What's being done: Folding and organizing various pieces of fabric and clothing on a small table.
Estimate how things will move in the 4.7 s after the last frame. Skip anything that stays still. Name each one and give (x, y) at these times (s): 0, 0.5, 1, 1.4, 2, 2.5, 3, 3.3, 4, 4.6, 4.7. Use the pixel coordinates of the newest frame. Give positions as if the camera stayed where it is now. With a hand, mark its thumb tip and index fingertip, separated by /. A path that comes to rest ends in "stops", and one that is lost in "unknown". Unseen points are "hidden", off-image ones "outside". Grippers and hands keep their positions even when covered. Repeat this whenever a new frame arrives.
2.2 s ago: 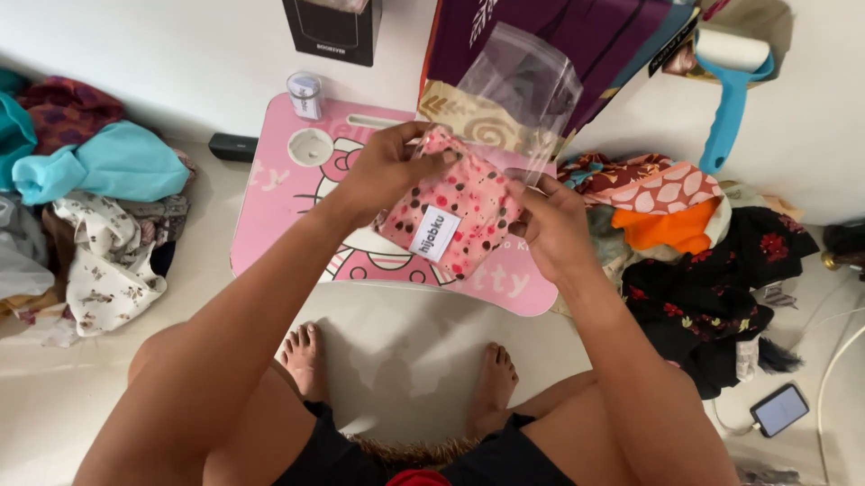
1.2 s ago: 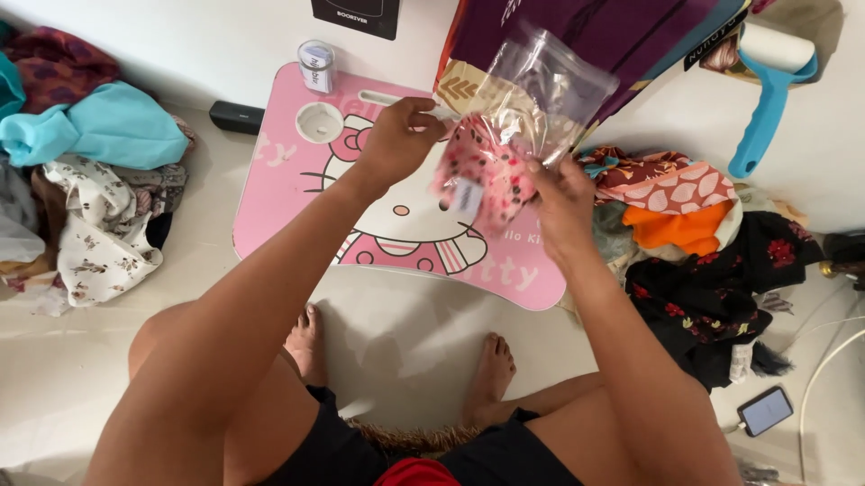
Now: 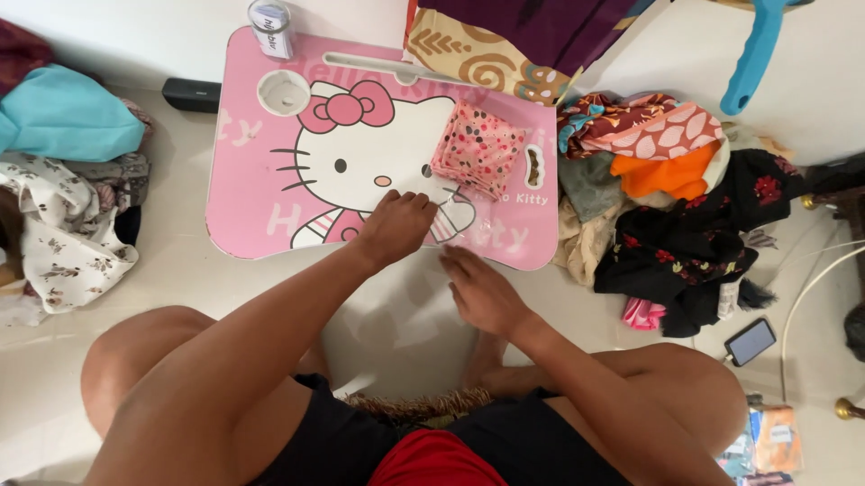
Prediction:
pink dotted fabric in clear plastic bag: (476, 154) (481, 155) (480, 157) (481, 163) (482, 164) (482, 164) (482, 164) (479, 163) (476, 171) stops
left hand: (423, 221)/(420, 218) (435, 233)/(432, 219) (447, 229)/(444, 214) (461, 228)/(458, 222) (468, 237)/(473, 223) (475, 238)/(478, 218) (474, 241)/(474, 227) (479, 241)/(477, 232) (443, 189)/(428, 189) (451, 184)/(448, 185) (463, 166)/(460, 158)
right hand: (452, 283)/(440, 253) (459, 278)/(458, 246) (461, 277)/(460, 236) (460, 270)/(456, 237) (462, 245)/(470, 197) (453, 248)/(475, 198) (476, 233)/(484, 192) (470, 221)/(484, 176) (436, 225)/(450, 203) (458, 210)/(457, 185) (484, 184)/(476, 187)

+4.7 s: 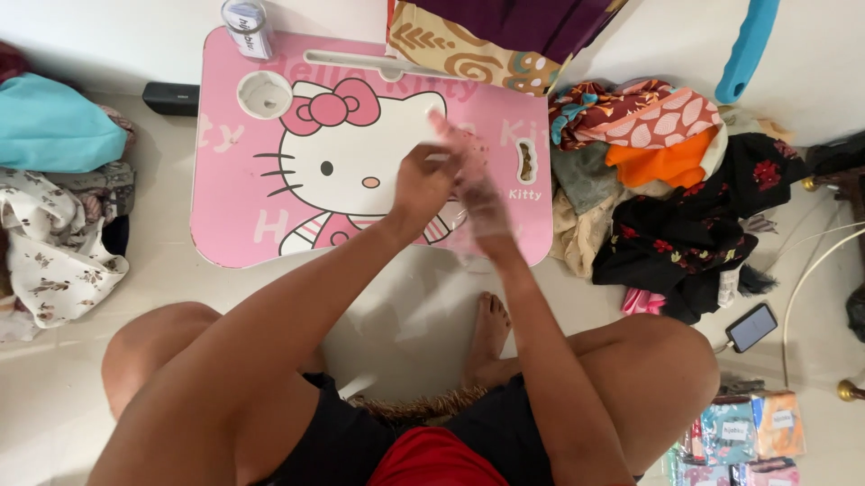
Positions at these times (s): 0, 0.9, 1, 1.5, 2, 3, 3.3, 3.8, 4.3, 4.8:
pink dotted fabric in clear plastic bag: (464, 165) (437, 202) (437, 201) (439, 191) (439, 173) (422, 189) (417, 191) (413, 189) (383, 187) (381, 208)
left hand: (452, 162)/(449, 154) (400, 180)/(394, 152) (405, 190)/(400, 162) (395, 166)/(385, 144) (378, 157)/(367, 133) (435, 197)/(449, 160) (422, 204)/(440, 176) (423, 219)/(435, 174) (419, 203)/(393, 164) (408, 193)/(397, 154)
right hand: (474, 179)/(466, 182) (481, 196)/(458, 198) (483, 192)/(456, 195) (494, 215)/(480, 179) (411, 238)/(411, 199) (408, 260)/(405, 219) (414, 261)/(401, 229) (431, 268)/(417, 242) (448, 262)/(466, 277) (418, 234)/(413, 243)

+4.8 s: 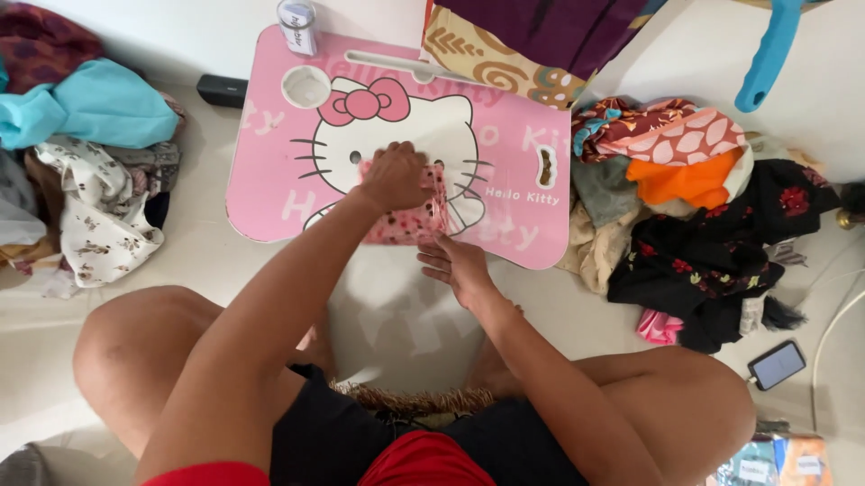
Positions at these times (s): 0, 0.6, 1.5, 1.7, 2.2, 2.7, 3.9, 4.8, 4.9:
pink dotted fabric in clear plastic bag: (404, 205) (468, 153) (494, 149) (484, 141) (478, 138) (450, 195) (449, 210) stops
left hand: (431, 193)/(424, 155) (464, 151)/(462, 111) (478, 92)/(474, 80) (461, 92)/(458, 82) (446, 84)/(447, 74) (431, 153)/(431, 148) (413, 151)/(424, 162) (418, 186)/(417, 160) (419, 192)/(419, 162)
right hand: (438, 232)/(432, 242) (528, 144)/(531, 124) (558, 107)/(555, 93) (548, 111)/(544, 96) (547, 111)/(544, 94) (497, 171)/(495, 162) (497, 173)/(489, 175) (494, 201)/(491, 176) (495, 203)/(491, 177)

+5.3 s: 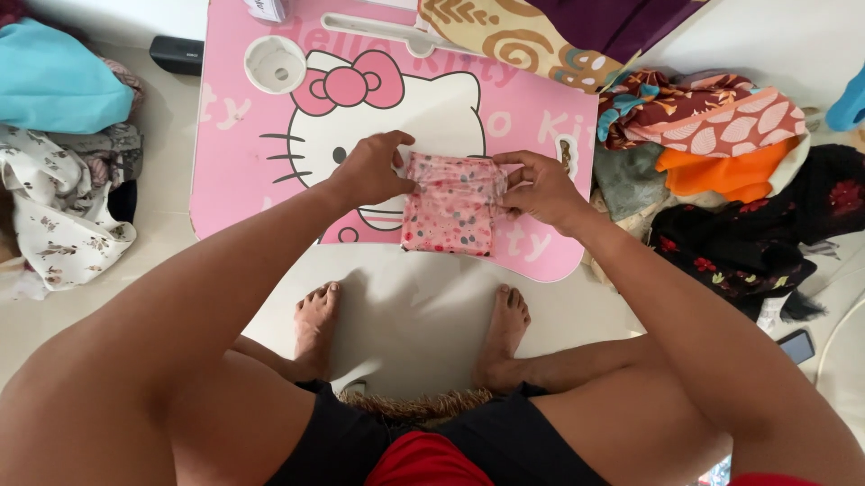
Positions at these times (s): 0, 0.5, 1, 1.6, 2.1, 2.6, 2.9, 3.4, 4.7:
pink dotted fabric in clear plastic bag: (451, 204) (453, 205) (439, 202) (446, 205) (444, 204) (469, 192) (453, 188) (442, 183) (437, 182)
left hand: (410, 188)/(411, 141) (437, 215)/(445, 161) (438, 220)/(450, 165) (436, 225)/(445, 166) (405, 234)/(424, 194) (430, 167)/(434, 154) (414, 168)/(411, 158) (419, 182)/(417, 144) (442, 193)/(439, 147)
right hand: (503, 201)/(496, 160) (510, 206)/(496, 155) (432, 194)/(455, 152) (422, 241)/(446, 176) (445, 238)/(444, 205) (512, 156)/(496, 162) (494, 166)/(499, 142) (467, 171)/(481, 139) (435, 181)/(464, 150)

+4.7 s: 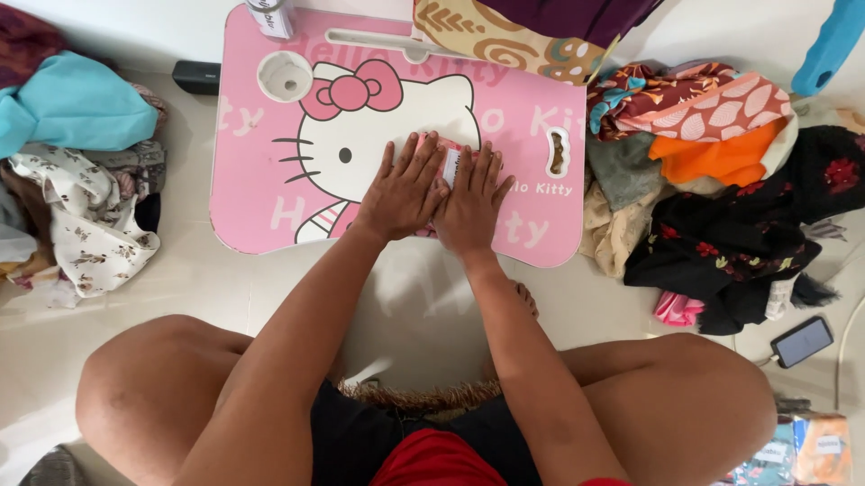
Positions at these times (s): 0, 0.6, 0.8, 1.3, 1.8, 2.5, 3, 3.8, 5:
pink dotted fabric in clear plastic bag: (441, 181) (442, 181) (442, 182) (447, 182) (449, 186) (449, 188) (443, 177) (422, 215) (810, 434)
left hand: (445, 190)/(442, 148) (445, 191)/(442, 148) (445, 190)/(442, 148) (459, 187)/(451, 144) (454, 186)/(451, 144) (453, 186)/(451, 145) (442, 177)/(419, 132) (406, 229)/(401, 219) (619, 281)/(632, 252)
right hand: (439, 180)/(466, 150) (438, 181)/(466, 149) (438, 182)/(466, 150) (433, 183)/(462, 147) (435, 185)/(459, 149) (437, 186)/(459, 150) (438, 181)/(459, 147) (430, 210)/(462, 191) outside/(851, 472)

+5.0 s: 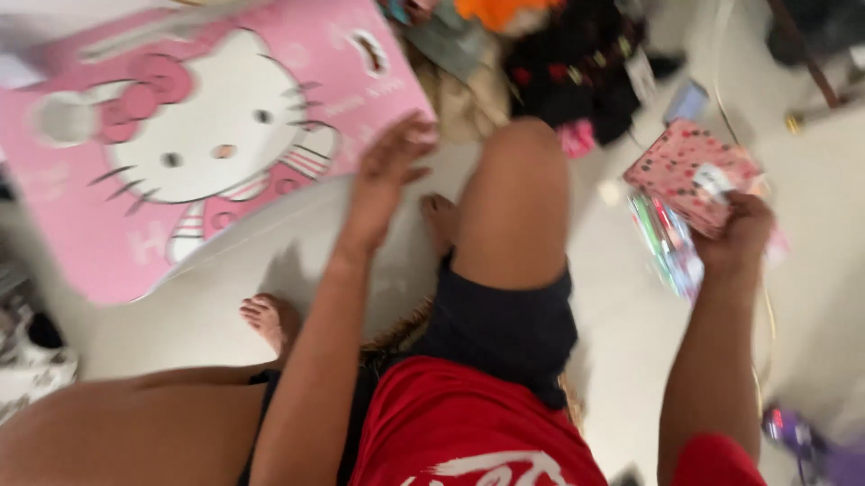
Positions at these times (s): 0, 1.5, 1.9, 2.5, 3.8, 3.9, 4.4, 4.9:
pink dotted fabric in clear plastic bag: (693, 177) hidden (703, 268) hidden hidden hidden hidden hidden
pink and maroon leaf-print floral scarf: (412, 8) (412, 8) (412, 8) (412, 8) outside outside (193, 20) (272, 141)
left hand: (418, 146)/(422, 116) (380, 261)/(375, 260) (422, 187)/(422, 202) (448, 141)/(442, 135) (305, 67)/outside (257, 69)/outside outside outside/(135, 32)
right hand: (733, 201)/(721, 183) (616, 165)/(616, 165) (616, 200)/(620, 210) (460, 12)/outside outside outside outside (154, 88)/(132, 33)

